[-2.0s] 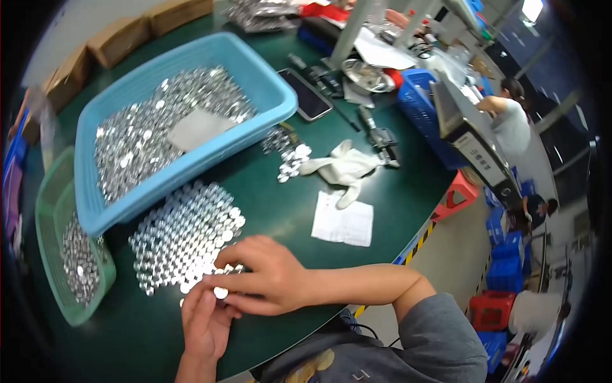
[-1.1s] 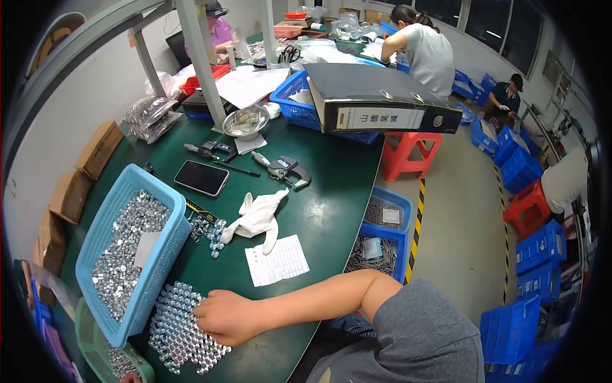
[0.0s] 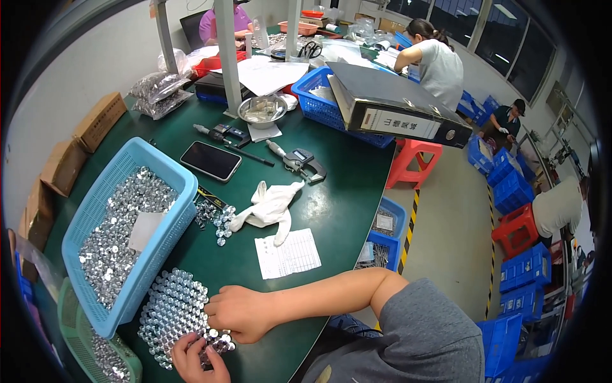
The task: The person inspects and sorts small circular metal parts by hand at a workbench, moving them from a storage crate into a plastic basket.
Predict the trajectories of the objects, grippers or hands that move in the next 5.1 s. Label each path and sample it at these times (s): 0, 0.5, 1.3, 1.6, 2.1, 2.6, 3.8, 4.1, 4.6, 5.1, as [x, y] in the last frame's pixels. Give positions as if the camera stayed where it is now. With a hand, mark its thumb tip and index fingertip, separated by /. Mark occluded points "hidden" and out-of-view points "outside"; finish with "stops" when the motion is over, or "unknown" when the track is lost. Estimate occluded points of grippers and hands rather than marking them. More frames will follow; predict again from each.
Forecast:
small silver metal disc: hidden hidden hidden hidden hidden [212, 328] [219, 347] [221, 348] [220, 347] hidden
left hand: [208, 351]/[199, 343] [212, 349]/[204, 340] [210, 350]/[204, 341] [213, 348]/[212, 341] [214, 350]/[219, 340] [250, 350]/[244, 342] [216, 354]/[216, 342] [217, 353]/[217, 344] [214, 353]/[213, 345] [193, 350]/[194, 346]
right hand: [234, 333]/[227, 327] [237, 342]/[230, 334] [238, 348]/[232, 339] [229, 339]/[221, 331] [229, 342]/[212, 338] [223, 331]/[199, 325] [228, 349]/[198, 342] [229, 349]/[200, 342] [230, 351]/[203, 339] [252, 337]/[237, 330]

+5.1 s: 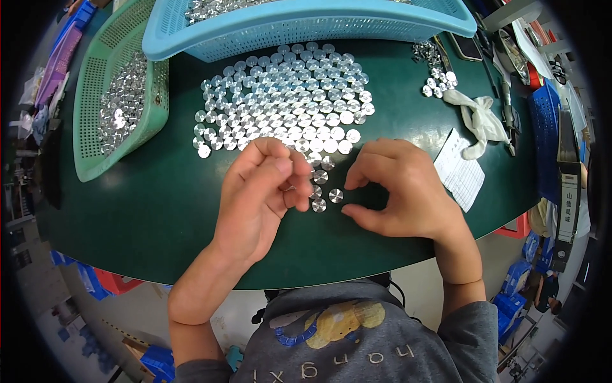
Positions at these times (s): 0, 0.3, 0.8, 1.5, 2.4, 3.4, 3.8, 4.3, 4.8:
small silver metal disc: [336, 195] [335, 196] [340, 198] [342, 201] [286, 169] hidden hidden hidden hidden
small silver metal disc: [318, 205] [318, 205] hidden hidden [322, 206] [337, 200] [338, 192] hidden hidden
left hand: [284, 163]/[287, 157] [284, 171]/[295, 165] [323, 192]/[345, 197] [324, 192]/[333, 203] [275, 156]/[283, 154] [323, 189]/[337, 198] [322, 184]/[326, 189] [147, 104]/[144, 103] [387, 5]/outside
right hand: [358, 207]/[359, 187] [348, 204]/[347, 187] [347, 205]/[354, 187] [349, 208]/[358, 189] [331, 214]/[336, 199] [342, 205]/[355, 191] [345, 201]/[355, 184] [348, 221]/[379, 213] [189, 360]/[196, 359]

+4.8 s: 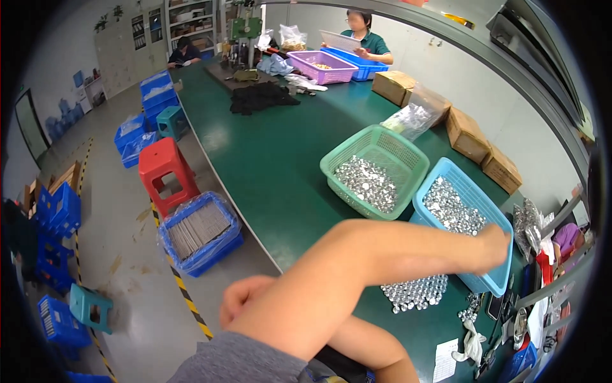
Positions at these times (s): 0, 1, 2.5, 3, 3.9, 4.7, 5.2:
small silver metal disc: hidden hidden [416, 311] [416, 311] [406, 328] [396, 334] [396, 333]
left hand: [478, 265]/[485, 254] [470, 376]/[473, 374] [422, 251]/[417, 259] [407, 296]/[414, 295] [409, 310]/[410, 314] stops
right hand: [245, 298]/[239, 303] [241, 381]/outside [421, 318]/[423, 316] [419, 317]/[428, 306] [417, 322]/[428, 315] [409, 324]/[423, 318] [411, 325]/[423, 318]

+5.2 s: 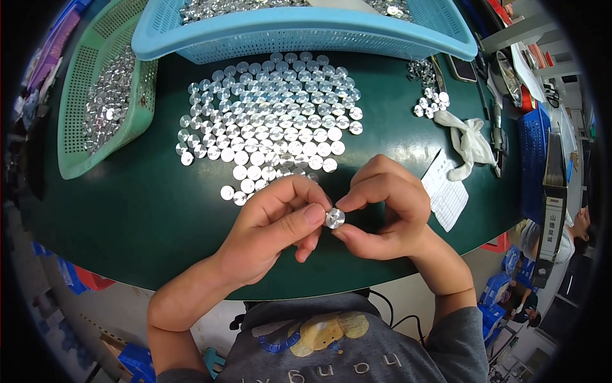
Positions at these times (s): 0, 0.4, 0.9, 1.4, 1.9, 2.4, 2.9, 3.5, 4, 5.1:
small silver metal disc: [335, 218] [275, 179] hidden hidden hidden hidden hidden hidden hidden hidden
small silver metal disc: [329, 165] [329, 165] [333, 182] [334, 205] [335, 208] hidden hidden hidden hidden hidden
small silver metal disc: hidden hidden [326, 171] [326, 171] [326, 171] [326, 171] [328, 207] [332, 213] [323, 207] hidden
small silver metal disc: [338, 147] [338, 147] [338, 147] [338, 147] [338, 147] [338, 147] [338, 147] [338, 147] [338, 147] [328, 196]
left hand: [314, 209]/[323, 208] [265, 175]/[271, 170] [292, 188]/[313, 190] [319, 199]/[334, 203] [316, 198]/[326, 205] [280, 180]/[284, 180] [308, 193]/[327, 195] [315, 197]/[325, 209] [312, 199]/[314, 206] [308, 192]/[330, 200]
right hand: [335, 226]/[347, 204] [356, 167]/[359, 149] [338, 191]/[343, 171] [335, 212]/[338, 192] [338, 216]/[345, 194] [340, 181]/[349, 165] [333, 216]/[339, 194] [334, 220]/[344, 201] [339, 211]/[345, 190] [332, 204]/[334, 184]

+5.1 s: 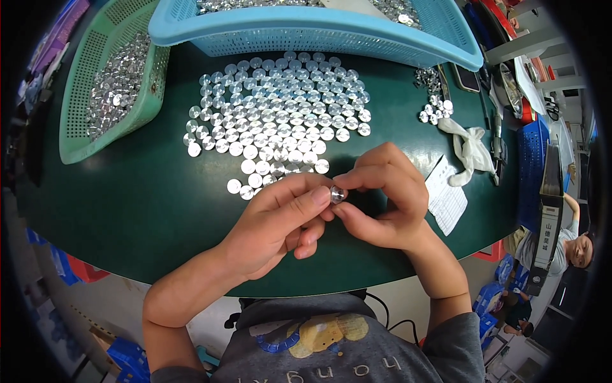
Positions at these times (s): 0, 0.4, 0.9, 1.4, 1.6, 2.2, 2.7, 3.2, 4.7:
small silver metal disc: [337, 194] [342, 204] [320, 185] hidden hidden hidden hidden hidden hidden
small silver metal disc: [321, 167] [321, 167] [321, 167] [329, 178] [338, 196] [342, 207] [340, 209] hidden hidden
small silver metal disc: hidden hidden hidden [319, 180] [319, 180] [319, 180] [319, 180] [322, 183] [341, 208]
left hand: [317, 190]/[338, 199] [319, 192]/[330, 204] [308, 181]/[307, 185] [279, 164]/[300, 160] [310, 185]/[329, 187] [325, 198]/[336, 209] [323, 196]/[331, 206] [281, 165]/[293, 160] [320, 197]/[329, 205]
right hand: [339, 203]/[343, 182] [343, 212]/[352, 191] [341, 194]/[342, 174] [341, 189]/[339, 171] [342, 204]/[349, 183] [341, 212]/[353, 194] [342, 215]/[352, 195] [332, 195]/[336, 178] [341, 216]/[349, 194]

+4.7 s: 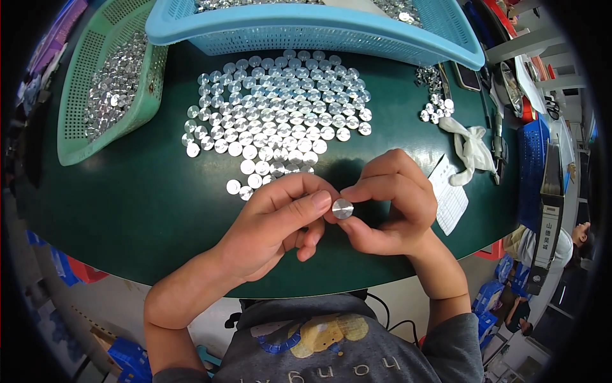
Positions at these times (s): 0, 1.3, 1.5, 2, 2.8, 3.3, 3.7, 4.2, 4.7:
small silver metal disc: hidden hidden hidden hidden [301, 207] [322, 208] [339, 207] stops
left hand: [321, 197]/[330, 205] [323, 195]/[338, 202] [324, 197]/[340, 205] [323, 194]/[334, 205] [290, 166]/[291, 168] [301, 170]/[304, 172] [325, 198]/[339, 203] [322, 199]/[333, 207] [315, 192]/[328, 205]
right hand: [342, 216]/[351, 193] [340, 214]/[349, 191] [340, 215]/[349, 192] [345, 214]/[352, 195] [326, 212]/[332, 189] [322, 218]/[333, 198] [336, 215]/[349, 192] stops

